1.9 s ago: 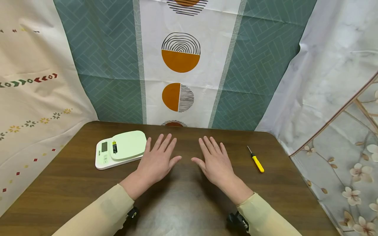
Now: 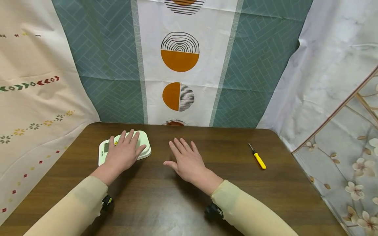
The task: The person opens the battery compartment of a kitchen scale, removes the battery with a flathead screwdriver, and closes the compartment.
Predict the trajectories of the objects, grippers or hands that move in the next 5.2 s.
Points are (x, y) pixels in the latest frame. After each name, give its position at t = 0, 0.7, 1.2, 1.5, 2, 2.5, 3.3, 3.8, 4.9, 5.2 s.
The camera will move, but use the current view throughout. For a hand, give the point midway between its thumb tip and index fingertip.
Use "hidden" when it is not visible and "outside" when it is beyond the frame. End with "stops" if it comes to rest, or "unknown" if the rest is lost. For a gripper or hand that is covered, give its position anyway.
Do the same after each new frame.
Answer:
pale green and white kitchen scale: (126, 148) (126, 148) (126, 148) (126, 148) (128, 150) (128, 150) (130, 152) (136, 153) (154, 155) (159, 155)
left hand: (139, 140) (129, 137) (125, 137) (123, 136) (121, 137) (119, 137) (123, 139) (129, 141) (147, 145) (151, 146)
right hand: (165, 153) (154, 162) (150, 165) (147, 167) (143, 171) (143, 170) (144, 168) (147, 166) (162, 161) (167, 159)

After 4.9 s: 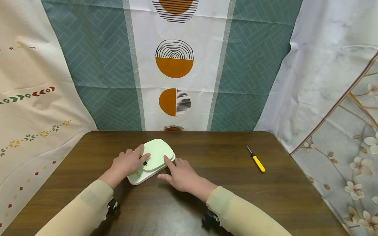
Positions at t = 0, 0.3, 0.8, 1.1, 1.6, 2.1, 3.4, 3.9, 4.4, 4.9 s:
pale green and white kitchen scale: (151, 161) (156, 161) (162, 162) (166, 163) (172, 164) (177, 165) (185, 167) stops
left hand: (144, 151) (148, 152) (153, 154) (156, 156) (162, 158) (168, 163) (180, 174) (177, 172) (173, 158) (174, 153)
right hand: (159, 167) (165, 165) (171, 164) (176, 162) (182, 159) (187, 157) (192, 153) stops

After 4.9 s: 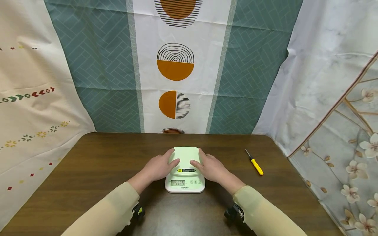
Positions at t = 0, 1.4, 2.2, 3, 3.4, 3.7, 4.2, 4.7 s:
pale green and white kitchen scale: (185, 169) (186, 167) (187, 163) (189, 157) (189, 154) (189, 151) (190, 148) (190, 143)
left hand: (174, 155) (178, 154) (179, 149) (179, 144) (178, 140) (177, 136) stops
right hand: (194, 155) (195, 150) (199, 143) (202, 138) (203, 136) (204, 135) stops

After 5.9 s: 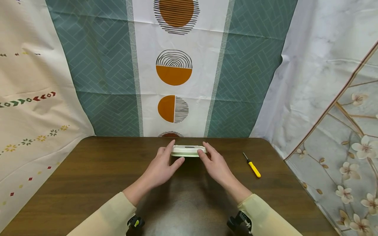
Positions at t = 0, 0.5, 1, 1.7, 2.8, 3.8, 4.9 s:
pale green and white kitchen scale: (188, 151) (188, 158) (189, 162) (189, 165) stops
small white battery cover: hidden hidden (182, 163) (182, 167) (182, 167) (186, 170) (193, 171)
left hand: (177, 150) (178, 161) (179, 170) (176, 172) (183, 150) (176, 155) (172, 167)
right hand: (199, 146) (199, 155) (199, 162) (197, 169) unknown

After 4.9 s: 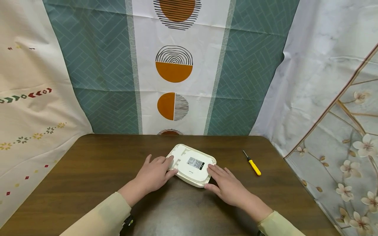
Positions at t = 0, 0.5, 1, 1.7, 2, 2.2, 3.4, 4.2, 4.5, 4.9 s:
left hand: (172, 165) (174, 173) (173, 177) (174, 166) stops
right hand: (205, 178) (205, 172) (203, 171) (198, 166) (195, 166) (194, 167) (194, 169) stops

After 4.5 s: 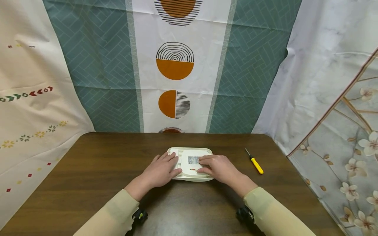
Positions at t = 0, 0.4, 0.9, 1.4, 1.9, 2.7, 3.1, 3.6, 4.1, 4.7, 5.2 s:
small white battery cover: (196, 167) (196, 167) (197, 165) (198, 163) (209, 153) (223, 148) (226, 150) (227, 153) stops
right hand: (196, 168) (198, 167) (198, 167) (199, 164) (210, 154) (226, 148) (229, 150) (231, 154) (230, 156) (230, 155) (237, 153)

